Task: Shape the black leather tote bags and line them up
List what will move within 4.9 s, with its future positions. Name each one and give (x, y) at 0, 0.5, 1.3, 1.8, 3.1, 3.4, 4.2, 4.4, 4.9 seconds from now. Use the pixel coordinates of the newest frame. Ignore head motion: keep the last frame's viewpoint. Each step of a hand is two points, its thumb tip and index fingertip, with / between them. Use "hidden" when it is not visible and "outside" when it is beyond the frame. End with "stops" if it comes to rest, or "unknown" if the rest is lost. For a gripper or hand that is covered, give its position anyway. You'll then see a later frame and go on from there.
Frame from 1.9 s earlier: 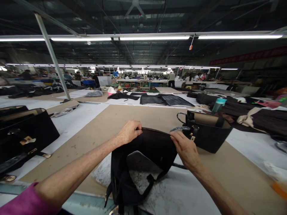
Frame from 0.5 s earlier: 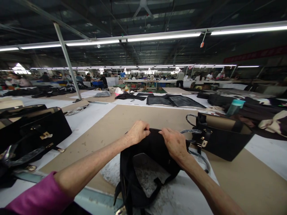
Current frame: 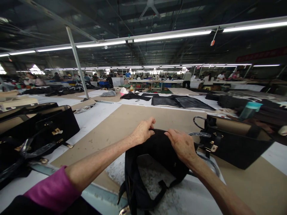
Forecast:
black leather tote bag: (153, 167) (154, 168) (181, 183) (183, 200) (162, 206) (164, 207) (164, 204) (167, 208) (171, 209)
left hand: (153, 133)/(156, 126) (152, 132)/(156, 125) (132, 176)/(129, 153) (124, 171)/(131, 163) (121, 185)/(128, 172) (122, 175)/(127, 166) (126, 171)/(132, 168) (126, 168)/(132, 171) (129, 169)/(131, 175)
right hand: (167, 133)/(170, 137) (154, 133)/(155, 133) (175, 136)/(177, 138) (194, 160)/(194, 154) (154, 161)/(151, 165) (161, 179)/(159, 189) (151, 156)/(156, 162) (151, 154)/(156, 161) (153, 152)/(158, 158)

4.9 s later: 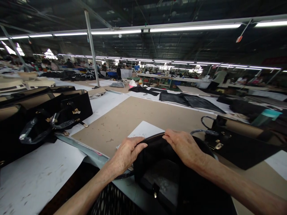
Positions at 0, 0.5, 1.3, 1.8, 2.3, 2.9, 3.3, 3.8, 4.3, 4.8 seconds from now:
black leather tote bag: (179, 176) (177, 176) (180, 176) (182, 175) (184, 176) (184, 176) (181, 172) (183, 171) (181, 167) (181, 167)
left hand: (147, 144)/(146, 150) (146, 145)/(146, 152) (146, 143)/(147, 150) (161, 139)/(160, 140) (164, 139)/(160, 141) (170, 142)/(164, 141) (175, 138)/(173, 138) (170, 134)/(173, 136) (174, 133)/(171, 136) (174, 132)/(169, 136)
right hand: (165, 136)/(169, 142) (164, 136)/(167, 141) (164, 135)/(168, 142) (175, 138)/(174, 133) (180, 137)/(184, 142) (179, 134)/(182, 138) (196, 151)/(201, 143) (197, 140)/(193, 142) (185, 135)/(187, 137) (180, 133)/(184, 136)

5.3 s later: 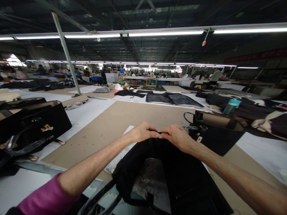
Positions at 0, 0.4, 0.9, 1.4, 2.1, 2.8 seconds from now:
left hand: (159, 136)/(158, 138) (156, 135)/(158, 137) (162, 135)/(162, 136) (162, 132)/(161, 137) (161, 132)/(159, 137) (164, 135)/(163, 137)
right hand: (161, 135)/(164, 141) (160, 134)/(163, 141) (166, 135)/(168, 141) (173, 136)/(175, 142) (204, 177)/(196, 173) (192, 158)/(185, 159)

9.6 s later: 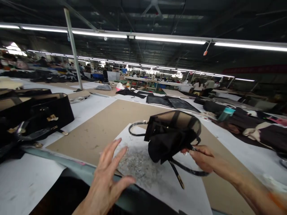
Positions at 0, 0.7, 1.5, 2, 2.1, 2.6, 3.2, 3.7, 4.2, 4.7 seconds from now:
black leather tote bag: (172, 136) (172, 152) (167, 154) (163, 148) (163, 147) (163, 156) (168, 153) (167, 161) (167, 162) (176, 173)
left hand: (133, 175)/(127, 151) (148, 152)/(145, 150) (147, 154)/(142, 156) (144, 168)/(139, 168) (144, 169)/(140, 169) (144, 188)/(138, 186) (157, 144)/(148, 128) (156, 131)/(166, 126) (148, 137)/(158, 134) (172, 146)/(177, 142)

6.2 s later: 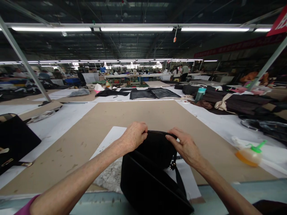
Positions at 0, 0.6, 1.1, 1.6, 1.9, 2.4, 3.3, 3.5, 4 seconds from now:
black leather tote bag: (153, 173) (152, 173) (152, 173) (151, 173) (147, 172) (144, 171) (148, 170) stops
left hand: (144, 134)/(145, 138) (144, 133)/(145, 137) (143, 134)/(145, 137) (144, 134)/(144, 133) (137, 142)/(137, 128) (132, 137)/(141, 132) (134, 134)/(135, 136) stops
right hand: (168, 136)/(166, 137) (165, 136)/(164, 134) (164, 134)/(165, 138) (158, 133)/(159, 135) (158, 132)/(158, 135) (158, 130)/(157, 133) (157, 130)/(156, 132) (155, 130)/(155, 133) (150, 131)/(150, 133)

